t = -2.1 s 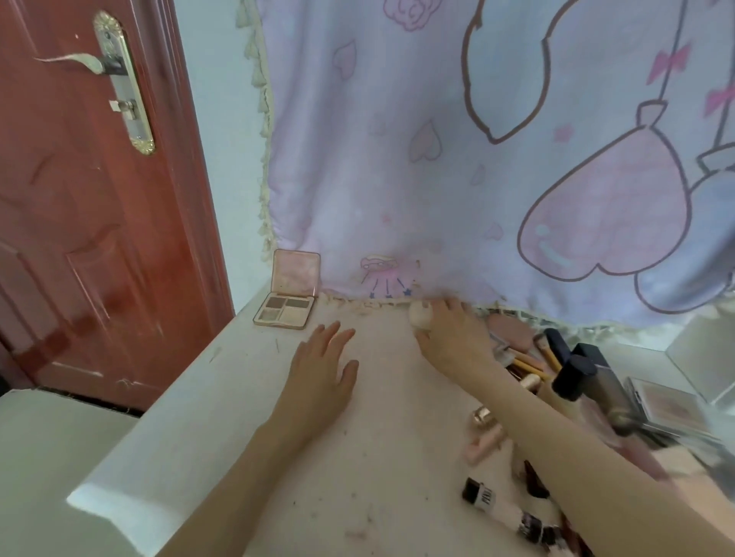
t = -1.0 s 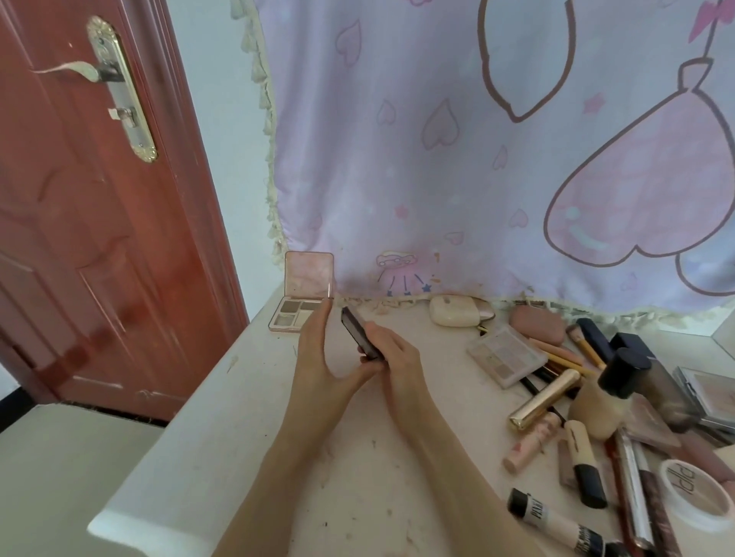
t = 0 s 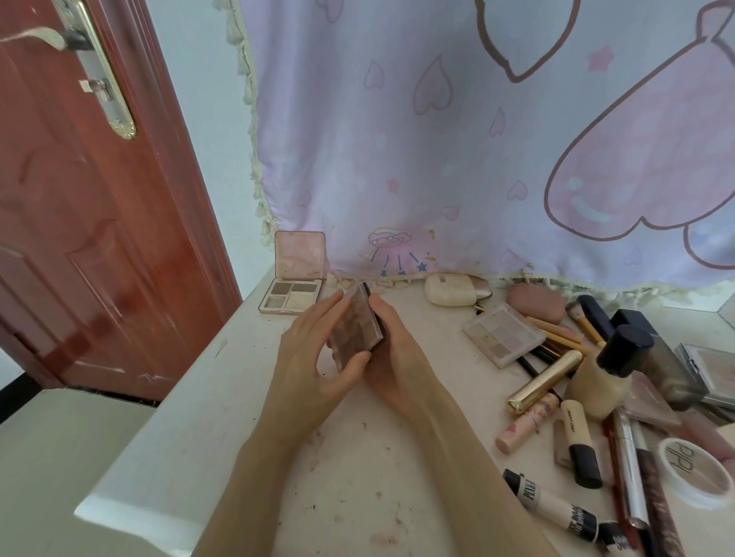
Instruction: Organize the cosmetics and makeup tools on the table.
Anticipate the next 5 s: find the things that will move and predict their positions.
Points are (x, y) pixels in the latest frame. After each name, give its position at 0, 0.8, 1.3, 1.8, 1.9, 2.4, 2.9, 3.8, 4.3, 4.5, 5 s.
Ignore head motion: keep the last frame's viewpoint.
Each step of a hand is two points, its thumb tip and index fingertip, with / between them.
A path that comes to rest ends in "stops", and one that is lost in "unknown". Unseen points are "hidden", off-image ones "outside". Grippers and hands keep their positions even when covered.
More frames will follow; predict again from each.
black nine-pan brown eyeshadow palette: (356, 327) (361, 325) (353, 284) (345, 290) stops
white nine-pan pastel eyeshadow palette: (503, 334) (503, 334) (503, 334) (503, 334) (503, 334) (503, 334) (453, 335) (345, 336) (350, 351) (363, 349) (362, 357)
left hand: (366, 349)/(350, 292) (333, 278)/(343, 273) (350, 226)/(360, 230) (345, 240)/(351, 238) (339, 243)/(351, 241) (339, 296)/(338, 268) (380, 386)/(399, 346) (350, 341)/(336, 292) (360, 348)/(357, 340) (374, 347)/(372, 333) (348, 338)/(368, 335)
right hand: (367, 295)/(332, 306) (381, 303)/(350, 314) (367, 293)/(372, 271) (359, 299)/(372, 271) (360, 299)/(373, 271) (386, 293)/(394, 267) (478, 331)/(499, 304) (338, 325)/(353, 327) (365, 323)/(373, 321) (375, 324)/(363, 331) (378, 328)/(359, 336)

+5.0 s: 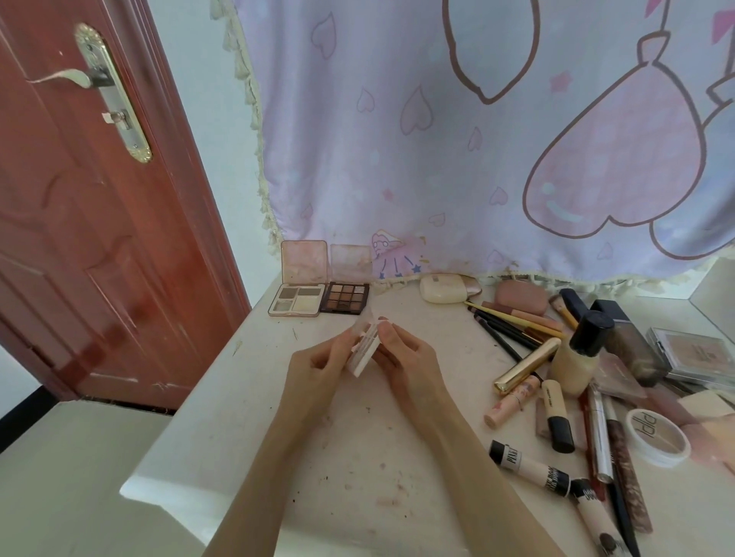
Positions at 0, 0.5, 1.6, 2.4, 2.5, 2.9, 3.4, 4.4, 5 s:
white nine-pan pastel eyeshadow palette: (364, 348) (361, 339) (394, 297) (390, 297) (390, 297) (395, 298) (398, 303) (398, 290) (393, 291)
left hand: (351, 333)/(368, 330) (275, 293)/(319, 313) (369, 251)/(381, 252) (369, 249)/(374, 251) (368, 249)/(376, 251) (387, 263)/(386, 256) (429, 354)/(432, 333) (391, 283)/(399, 280) (387, 276)/(401, 278)
right hand: (377, 323)/(361, 331) (385, 321)/(365, 319) (412, 309)/(401, 304) (408, 302)/(411, 300) (408, 301)/(411, 300) (413, 318)/(413, 309) (512, 362)/(496, 347) (402, 327)/(414, 292) (402, 325)/(409, 296)

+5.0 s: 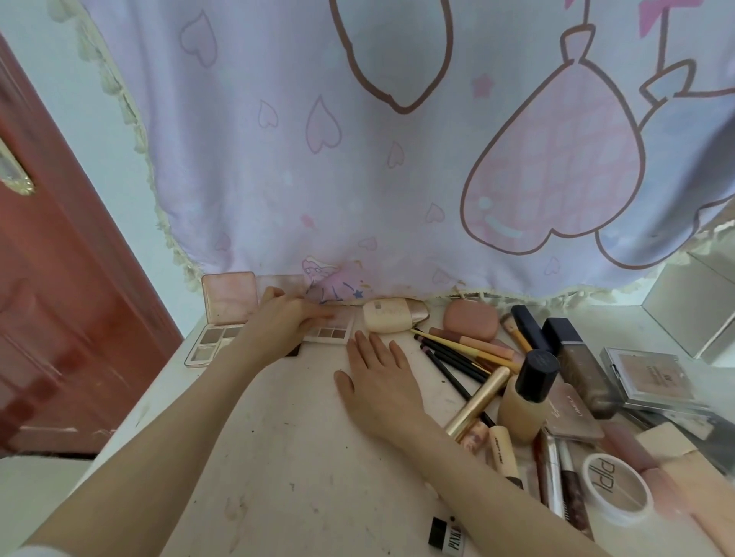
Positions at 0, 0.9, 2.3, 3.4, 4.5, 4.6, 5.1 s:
clear pink four-pan palette: (571, 413) (571, 413) (571, 413) (606, 327) (334, 447) (328, 445) (260, 452)
left hand: (322, 309)/(339, 308) (325, 276)/(332, 275) (405, 422)/(408, 383) (401, 419)/(409, 387) (365, 512)/(352, 397) (354, 507)/(342, 399) (246, 456)/(270, 419)
right hand: (339, 366)/(349, 329) (338, 366)/(337, 340) (619, 360)/(587, 329) (572, 352)/(580, 303) (323, 418)/(300, 440) (314, 414)/(298, 446) (279, 473)/(279, 410)

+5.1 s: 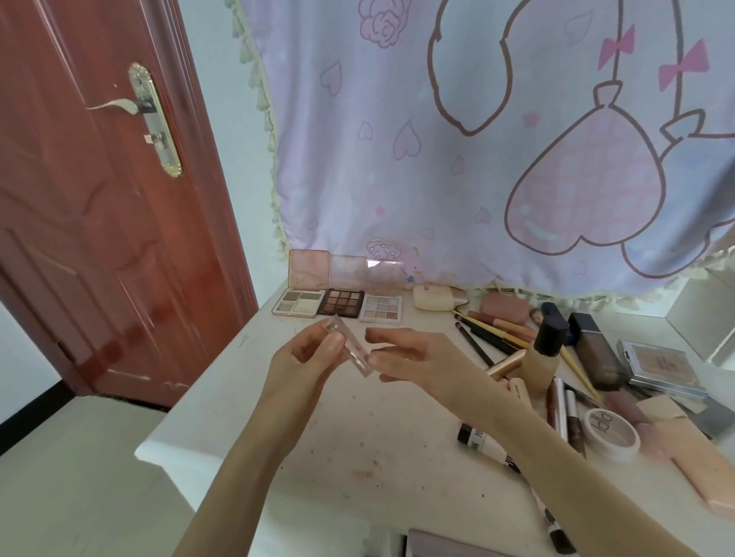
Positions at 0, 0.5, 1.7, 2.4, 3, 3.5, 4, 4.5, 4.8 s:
clear pink four-pan palette: (349, 346) (338, 359) (272, 335) stops
silver mirrored powder compact: (661, 369) (661, 369) (661, 369) (661, 369) (661, 369) (659, 358) (674, 242) (434, 290) (403, 309)
left hand: (348, 335)/(355, 330) (333, 344)/(350, 359) (291, 341)/(240, 314) (333, 361)/(328, 331) (450, 359)/(454, 336) (451, 360)/(457, 336) (436, 339)/(442, 324) (438, 314)/(420, 261) (414, 350)/(390, 277)
right hand: (363, 355)/(360, 327) (343, 358)/(332, 351) (306, 296)/(299, 293) (363, 320)/(358, 304) (652, 345)/(635, 325) (622, 376)/(629, 331) (599, 253)/(641, 195) (411, 255)/(402, 266) (383, 301)/(375, 310)

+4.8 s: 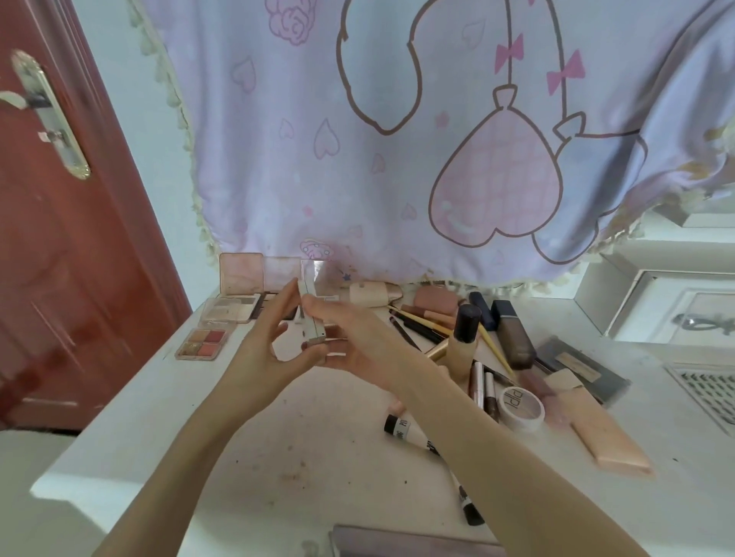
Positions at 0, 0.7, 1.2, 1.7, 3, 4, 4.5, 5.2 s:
silver mirrored powder compact: (310, 308) (289, 359) (292, 361) (314, 346) (298, 365) (320, 356) (304, 365) (304, 361)
left hand: (330, 348)/(305, 276) (306, 395)/(288, 325) (303, 345)/(294, 319) (312, 365)/(319, 319) (301, 369)/(321, 341) (305, 379)/(329, 344) (296, 381)/(316, 340) (291, 388)/(313, 346)
right hand: (300, 301)/(294, 311) (282, 337)/(269, 353) (298, 344)/(274, 356) (311, 341)/(279, 359) (308, 344)/(292, 348) (340, 330)/(296, 351) (324, 334)/(289, 360) (319, 338)/(281, 364)

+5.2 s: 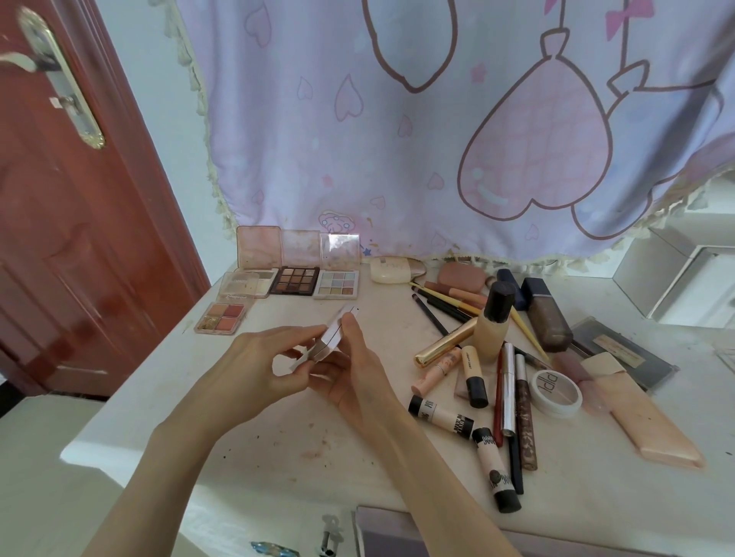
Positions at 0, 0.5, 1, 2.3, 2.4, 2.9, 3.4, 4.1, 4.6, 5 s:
silver mirrored powder compact: (326, 338) (328, 339) (308, 338) (273, 317) stops
flat dark gray makeup case: (624, 355) (624, 355) (624, 355) (624, 355) (624, 355) (624, 355) (624, 355) (624, 355) (607, 345) (622, 243)
left hand: (312, 365)/(335, 322) (318, 364)/(334, 320) (284, 321)/(310, 313) (274, 265)/(288, 258) (273, 265)/(286, 262) (249, 272)/(276, 255) (273, 296)/(274, 265) (406, 333)/(417, 312) (410, 330)/(420, 305) (404, 326)/(419, 313)
right hand: (341, 314)/(302, 340) (344, 315)/(305, 343) (330, 316)/(299, 334) (272, 322)/(301, 291) (276, 321)/(300, 291) (280, 323)/(299, 295) (298, 315)/(313, 285) (601, 302)/(600, 278) (576, 347)/(584, 334) (589, 260)/(627, 204)

